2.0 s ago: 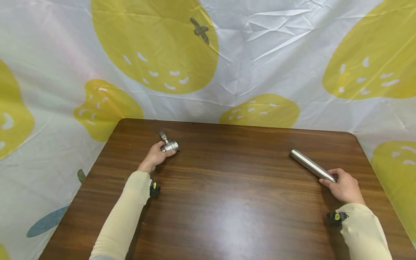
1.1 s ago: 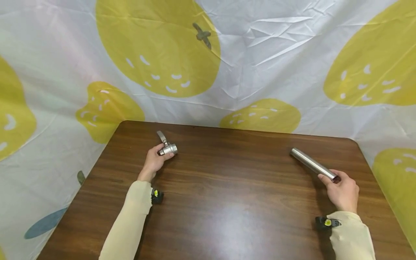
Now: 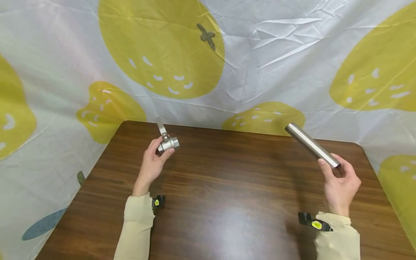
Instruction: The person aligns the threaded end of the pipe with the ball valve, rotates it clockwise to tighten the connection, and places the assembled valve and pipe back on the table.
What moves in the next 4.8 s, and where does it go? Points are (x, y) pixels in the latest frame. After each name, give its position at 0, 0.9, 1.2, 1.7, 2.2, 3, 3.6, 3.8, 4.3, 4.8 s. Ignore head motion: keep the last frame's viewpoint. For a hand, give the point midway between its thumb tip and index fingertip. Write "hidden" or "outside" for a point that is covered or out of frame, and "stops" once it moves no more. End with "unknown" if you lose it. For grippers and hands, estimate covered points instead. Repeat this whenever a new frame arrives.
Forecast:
metal ball valve with lever: (169, 144) (193, 148) (201, 149) (203, 150) (204, 152) (205, 153) stops
stainless steel pipe: (313, 146) (292, 143) (288, 146) (279, 150) (270, 158) (256, 163) (253, 164) stops
left hand: (176, 141) (200, 147) (207, 150) (209, 150) (209, 152) (210, 153) (211, 154) (211, 154) stops
right hand: (320, 156) (305, 153) (303, 154) (296, 156) (286, 161) (273, 166) (272, 167) (272, 167) (270, 167) (269, 165)

